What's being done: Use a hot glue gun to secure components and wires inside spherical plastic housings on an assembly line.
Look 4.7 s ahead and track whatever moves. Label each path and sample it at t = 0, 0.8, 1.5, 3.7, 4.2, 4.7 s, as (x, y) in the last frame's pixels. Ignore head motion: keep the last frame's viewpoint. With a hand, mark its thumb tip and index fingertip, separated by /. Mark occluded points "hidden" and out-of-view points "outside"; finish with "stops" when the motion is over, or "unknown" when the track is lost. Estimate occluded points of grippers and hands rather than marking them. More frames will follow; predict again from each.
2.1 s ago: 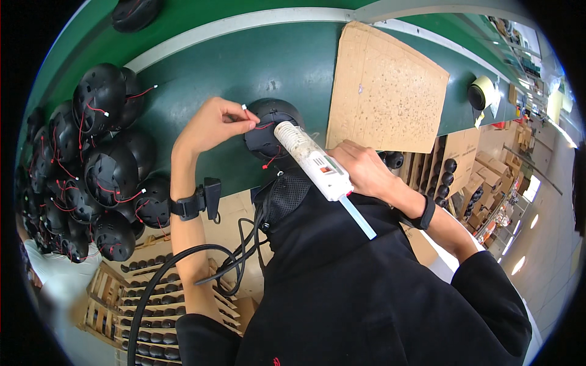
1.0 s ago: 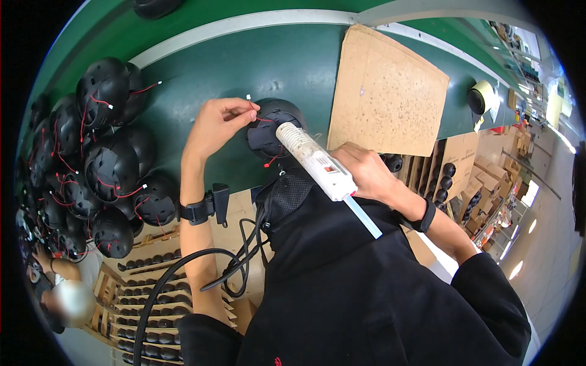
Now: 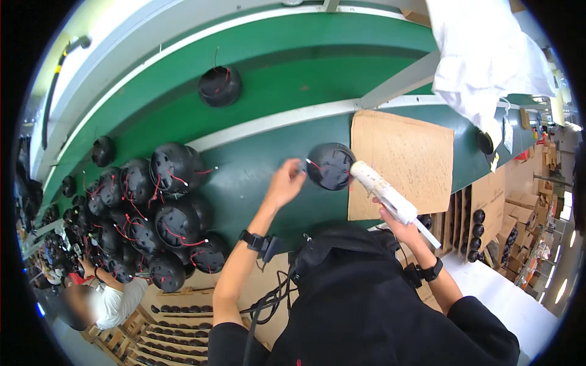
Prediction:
white hot glue gun: (386, 194) (385, 208) (325, 225) (316, 234) (321, 235) (320, 233)
black spherical housing with red wires: (220, 86) (253, 165) (290, 192) (290, 197) stops
left hand: (303, 172)/(294, 156) (268, 181)/(223, 158) (277, 184)/(279, 180) (273, 219)/(272, 217) (275, 200)/(270, 193) (293, 183)/(290, 179)
right hand: (379, 211)/(378, 198) (382, 226)/(374, 209) (340, 234)/(334, 217) (331, 236)/(330, 227) (340, 240)/(331, 226) (345, 243)/(336, 227)

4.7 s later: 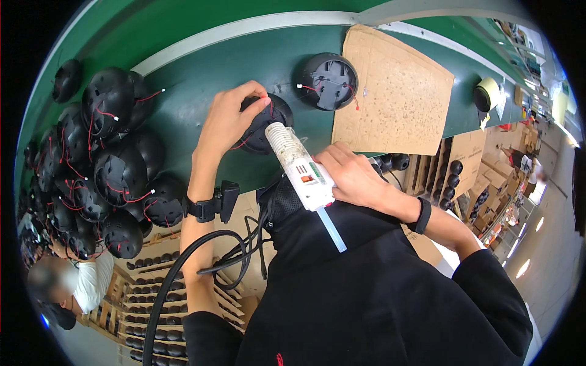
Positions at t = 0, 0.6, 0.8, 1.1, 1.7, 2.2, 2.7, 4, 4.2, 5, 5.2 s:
white hot glue gun: (300, 167) (299, 163) (300, 161) (301, 163) (305, 162) (305, 163) (304, 163) (390, 98) (373, 88) (392, 103) (392, 103)
black spherical housing with red wires: (265, 123) (264, 123) (263, 122) (263, 122) (263, 122) (262, 121) (261, 122) (254, 120) (255, 121) (226, 184) (224, 222)
left hand: (266, 102)/(262, 97) (262, 103)/(257, 99) (257, 104)/(252, 101) (247, 111)/(243, 108) (247, 114)/(243, 110) (247, 116)/(244, 110) (246, 115)/(243, 111) (252, 155)/(224, 109) (260, 151)/(225, 104) (253, 194)/(198, 186) (254, 226)/(200, 228)
right hand: (331, 181)/(320, 161) (329, 177)/(326, 160) (330, 177)/(328, 161) (331, 179)/(329, 163) (335, 179)/(329, 160) (335, 181)/(329, 162) (331, 183)/(327, 161) (379, 117)/(392, 108) (358, 106)/(371, 93) (329, 104)/(334, 53) (326, 92)/(327, 42)

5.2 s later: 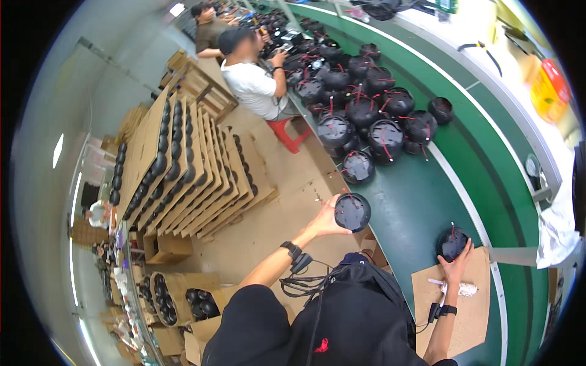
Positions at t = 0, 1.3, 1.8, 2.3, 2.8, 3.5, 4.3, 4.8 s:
black spherical housing with red wires: (452, 244) (184, 166) (142, 179) (100, 158) (124, 144) stops
black spherical housing with red wires: (352, 211) (141, 228) (112, 220) (112, 214) (115, 216) (122, 225) (113, 215) (112, 213)
left hand: (350, 235)/(344, 194) (155, 233)/(145, 236) (118, 223)/(113, 226) (121, 221)/(113, 220) (128, 224)/(116, 226) (133, 235)/(122, 239) (125, 224)/(114, 227) (121, 220)/(113, 222)
right hand: (441, 259)/(471, 239) (186, 174)/(198, 140) (143, 188)/(154, 153) (101, 166)/(101, 143) (124, 151)/(126, 133) (129, 147)/(133, 131) (135, 158)/(136, 156) (146, 193)/(145, 187)

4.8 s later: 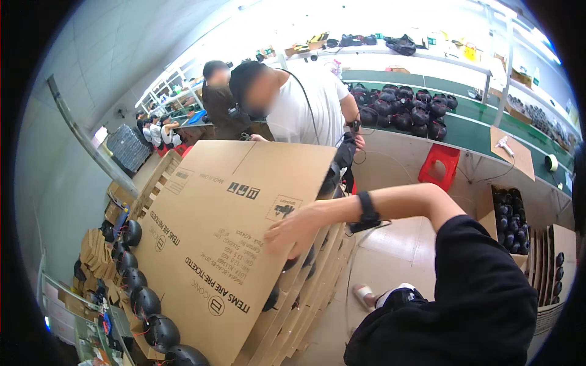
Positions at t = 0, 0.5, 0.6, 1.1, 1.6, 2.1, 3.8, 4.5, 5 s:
left hand: outside (247, 327)/(223, 324) (255, 284)/(233, 274) (257, 253)/(242, 247) (266, 259)/(243, 250) (259, 264)/(237, 251) (272, 275)/(242, 262) (310, 246)/(291, 238) (378, 244)/(373, 247)
right hand: (293, 256)/(274, 252) (396, 241)/(382, 238) (402, 238)/(391, 236) (414, 235)/(406, 236) (411, 238)/(404, 240) (370, 202)/(364, 194) (336, 160)/(339, 165) (457, 251)/(456, 256) (475, 225)/(472, 228)

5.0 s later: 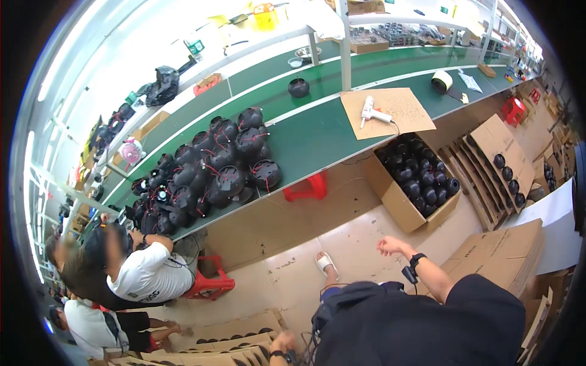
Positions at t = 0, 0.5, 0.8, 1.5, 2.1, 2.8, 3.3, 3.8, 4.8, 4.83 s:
white hot glue gun: (370, 111) (370, 111) (360, 115) (373, 117) (356, 113) (333, 129) (334, 129) stops
black spherical housing with red wires: (299, 88) (299, 88) (299, 88) (296, 98) (315, 127) (316, 127) (312, 124) (312, 124) (318, 119) (317, 119)
left hand: (294, 338)/(294, 339) (304, 193)/(306, 190) (308, 111)/(297, 105) (307, 102)/(287, 94) (309, 134)/(295, 133) (306, 117)/(306, 118) (302, 117)/(303, 120) (295, 125)/(298, 128) (314, 120)/(315, 117) (315, 118)/(315, 116)
right hand: (379, 249)/(377, 250) (388, 161)/(386, 155) (370, 130)/(366, 116) (384, 129)/(382, 122) (361, 120)/(362, 124) (342, 136)/(338, 131) (340, 134)/(338, 129) (342, 134)/(341, 129) (349, 132)/(347, 129) (348, 132)/(346, 129)

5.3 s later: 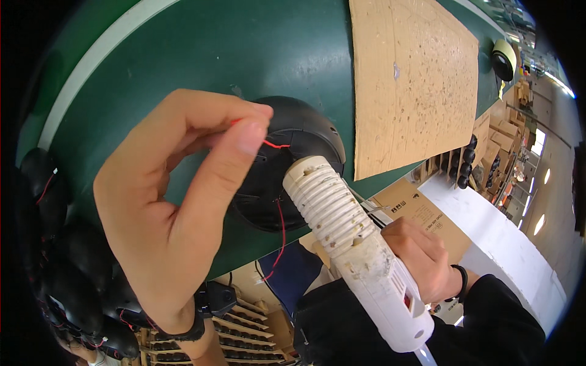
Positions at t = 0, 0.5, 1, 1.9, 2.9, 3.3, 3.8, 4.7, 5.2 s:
white hot glue gun: (360, 254) (368, 248) (376, 255) (460, 180) (441, 231) (325, 282) (316, 276) (333, 274) (347, 292)
black spherical housing with red wires: (279, 162) (275, 162) (273, 167) (342, 74) stops
black spherical housing with red wires: hidden hidden hidden hidden hidden (280, 171) (272, 173) (219, 195) (250, 204)
left hand: (246, 121)/(244, 126) (263, 233)/(251, 210) (219, 177)/(210, 126) unknown
right hand: (371, 267)/(378, 245) (373, 266)/(383, 245) (379, 270)/(386, 244) (436, 222)/(435, 187) (411, 277)/(403, 260) (336, 290)/(333, 269) (328, 285)/(330, 264) (337, 282)/(344, 268) (353, 291)/(355, 275)

